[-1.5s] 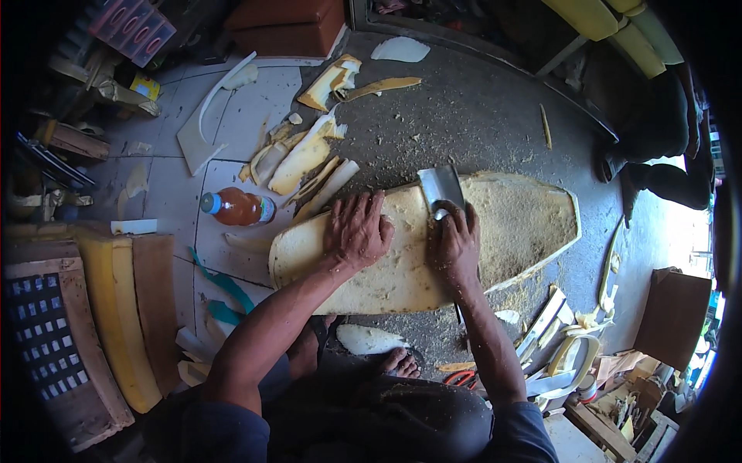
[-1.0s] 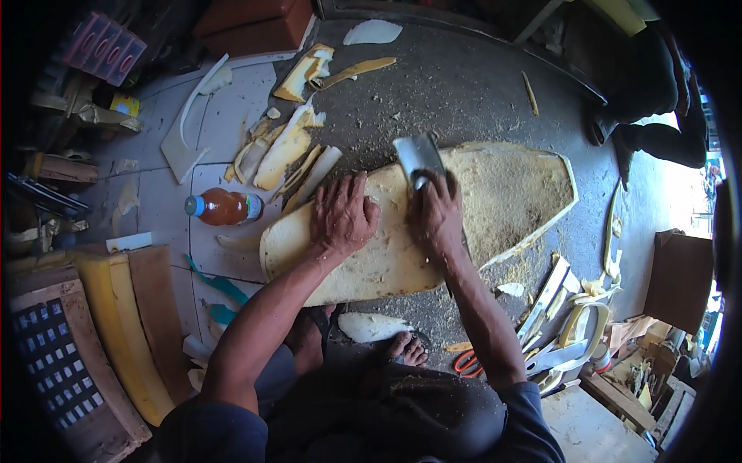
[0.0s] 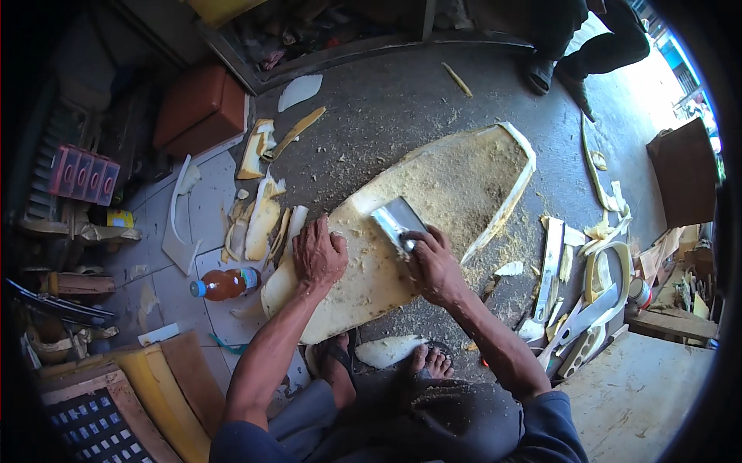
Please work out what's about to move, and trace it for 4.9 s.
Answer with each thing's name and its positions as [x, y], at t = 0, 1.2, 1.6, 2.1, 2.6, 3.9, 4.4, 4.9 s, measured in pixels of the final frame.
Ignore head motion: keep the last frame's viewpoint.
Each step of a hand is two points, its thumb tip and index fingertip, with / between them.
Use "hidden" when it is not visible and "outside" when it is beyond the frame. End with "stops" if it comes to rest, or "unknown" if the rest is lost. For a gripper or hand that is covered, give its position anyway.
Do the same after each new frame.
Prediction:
yellow foam motorcycle seat: [400, 229] [434, 203] [419, 206] [417, 205] [421, 204] [420, 205] [427, 202] [428, 198]
long dark metal scraper blade: [422, 248] [450, 215] [443, 193] [465, 243] [480, 236] [500, 187] [495, 250] [464, 187]
left hand: [335, 233]/[326, 214] [406, 212]/[395, 178] [404, 212]/[397, 178] [404, 204]/[398, 170] [405, 206]/[397, 171] [403, 202]/[394, 166] [401, 202]/[393, 165] [404, 197]/[396, 159]
right hand: [417, 252]/[415, 240] [457, 298]/[455, 264] [458, 284]/[453, 244] [475, 322]/[469, 282] [489, 308]/[482, 269] [516, 272]/[510, 229] [501, 315]/[496, 276] [485, 269]/[476, 228]

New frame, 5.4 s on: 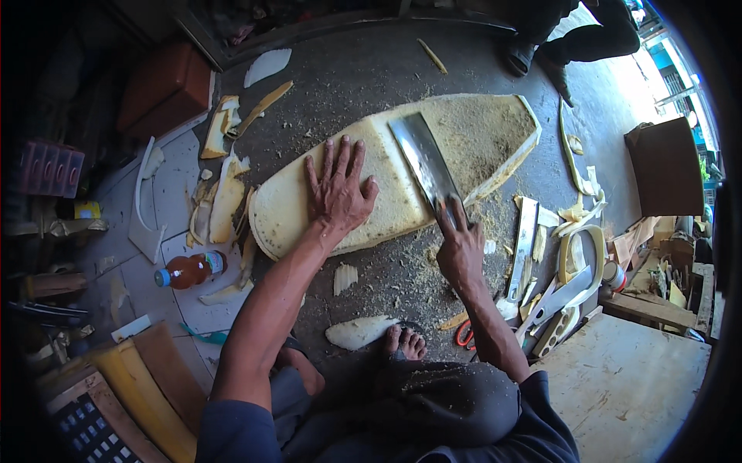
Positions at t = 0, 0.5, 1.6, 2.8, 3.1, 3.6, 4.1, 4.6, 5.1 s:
long dark metal scraper blade: [427, 166] [448, 198] [432, 207] [478, 178] [476, 198] [433, 144] [436, 200] [452, 176] [455, 142]
right hand: [459, 249]/[443, 212] [464, 271]/[451, 230] [447, 275]/[435, 240] [488, 247]/[481, 209] [480, 275]/[476, 235] [465, 223]/[448, 182] [457, 282]/[442, 243] [476, 258]/[464, 214] [484, 217]/[469, 178]

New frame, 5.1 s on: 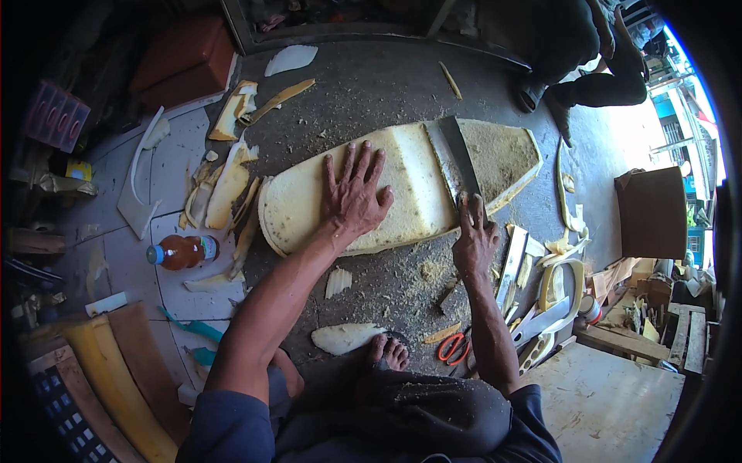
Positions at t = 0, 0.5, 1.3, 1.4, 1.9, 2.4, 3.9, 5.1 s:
yellow foam motorcycle seat: [398, 185] [404, 183] [414, 180] [415, 187] [388, 188] [372, 191] [371, 195] [383, 187]
long dark metal scraper blade: [454, 164] [468, 220] [492, 242] [504, 255] [435, 184] [422, 216] [417, 233] [440, 199]
right hand: [473, 238]/[464, 200] [472, 296]/[468, 256] [499, 284]/[496, 266] [493, 312]/[500, 283] [437, 263]/[429, 231] [432, 298]/[423, 262] [424, 304]/[417, 269] [449, 279]/[440, 245]

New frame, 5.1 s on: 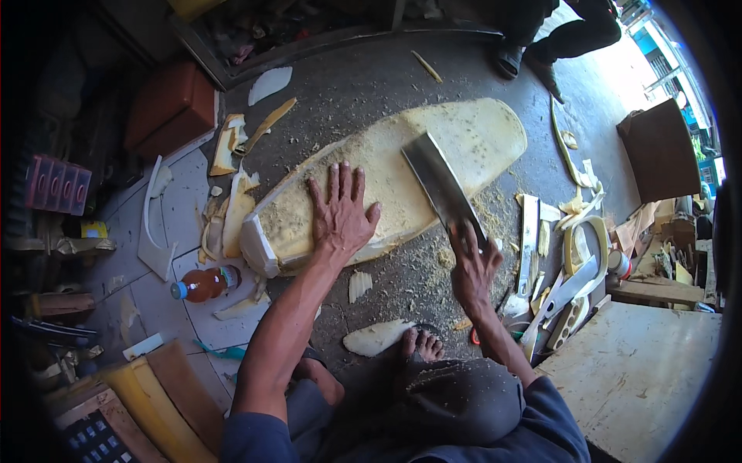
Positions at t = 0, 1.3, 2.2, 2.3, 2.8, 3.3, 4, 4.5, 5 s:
yellow foam motorcycle seat: [385, 185] [403, 174] [392, 178] [395, 183] [386, 187] [393, 197] [386, 198] [397, 198] [394, 199]
long dark metal scraper blade: [441, 185] [526, 285] [532, 289] stops
shiny rectangular metal rasp plate: [529, 245] [529, 245] [525, 239] [534, 240] [367, 200] [320, 238] [290, 248] [384, 145] [322, 205]
left hand: [374, 203]/[357, 168] [442, 197]/[430, 159] [279, 242]/[265, 205] [292, 258]/[278, 218] [264, 266]/[283, 261] [279, 261]/[296, 261] [270, 267]/[284, 269] [285, 263]/[299, 267] [285, 260]/[294, 264]
right hand: [469, 262]/[453, 230] [472, 343]/[493, 316] [506, 255]/[529, 240] [516, 253]/[540, 244] [366, 225]/[380, 197] [327, 248]/[325, 241] [317, 251]/[313, 239] [371, 156]/[370, 153] [337, 217]/[332, 205]

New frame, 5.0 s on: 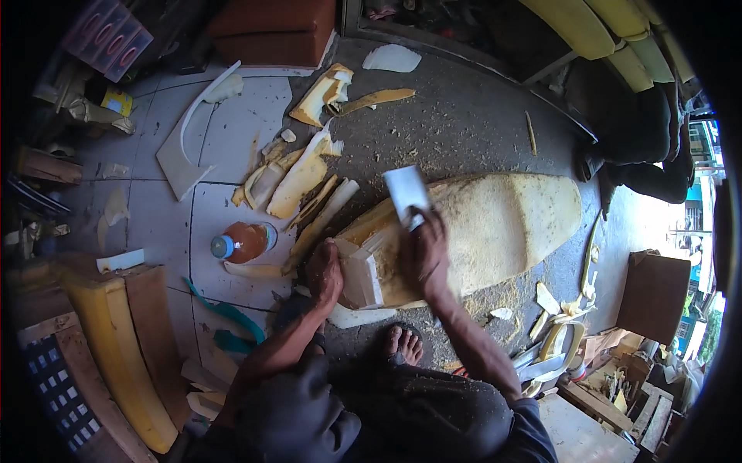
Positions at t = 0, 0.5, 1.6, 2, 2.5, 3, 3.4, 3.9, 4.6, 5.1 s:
yellow foam motorcycle seat: [459, 238] [458, 237] [481, 228] [482, 227] [485, 228] [486, 229] [484, 229] [485, 227] [484, 229] [490, 231]
shiny rectangular metal rasp plate: [420, 226] [410, 234] [493, 220] [493, 215] [465, 223] [413, 272] [440, 268] [516, 256] [513, 265] [460, 282]
left hand: [329, 241]/[332, 246] [322, 246]/[329, 250] [366, 308]/[339, 251] [366, 302]/[340, 244] [368, 302]/[342, 246] [369, 300]/[343, 245] [369, 304]/[343, 247] [374, 302]/[346, 244] [373, 309]/[344, 252] [378, 305]/[350, 248]
right hand: [408, 231]/[408, 217] [400, 247]/[398, 233] [459, 225]/[460, 200] [424, 237]/[424, 219] [437, 223]/[442, 196] [380, 276]/[371, 254] [420, 271]/[417, 250] [470, 271]/[471, 253] [469, 277]/[469, 259] [432, 286]/[434, 275]

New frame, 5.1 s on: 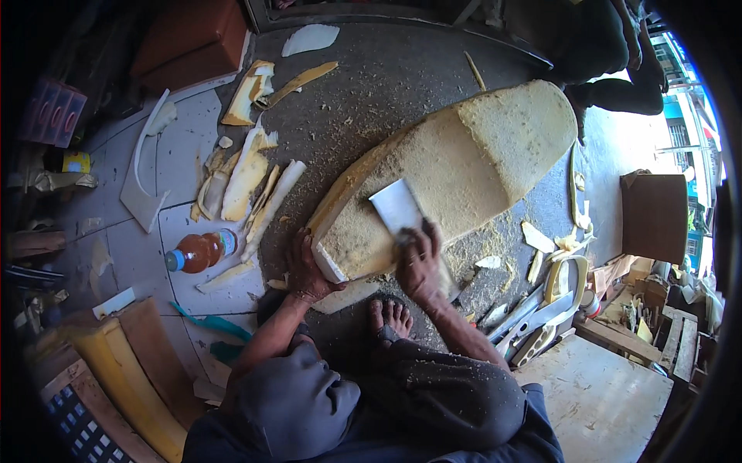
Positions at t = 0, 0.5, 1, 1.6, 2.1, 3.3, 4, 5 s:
shiny rectangular metal rasp plate: [415, 240] [390, 247] [452, 213] [418, 224] [414, 210] [357, 238] [370, 209] [454, 126]
left hand: [352, 284]/[308, 234] [352, 281]/[306, 238] [371, 284]/[323, 240] [367, 282]/[322, 241] [369, 280]/[323, 240] [366, 286]/[325, 248] [368, 287]/[325, 246] [372, 291]/[330, 247]
right hand: [401, 251]/[400, 239] [382, 263]/[382, 253] [416, 239]/[419, 227] [405, 229]/[406, 219] [403, 219]/[403, 205] [379, 180]/[375, 160] [354, 223]/[347, 219] [410, 152]/[412, 143]

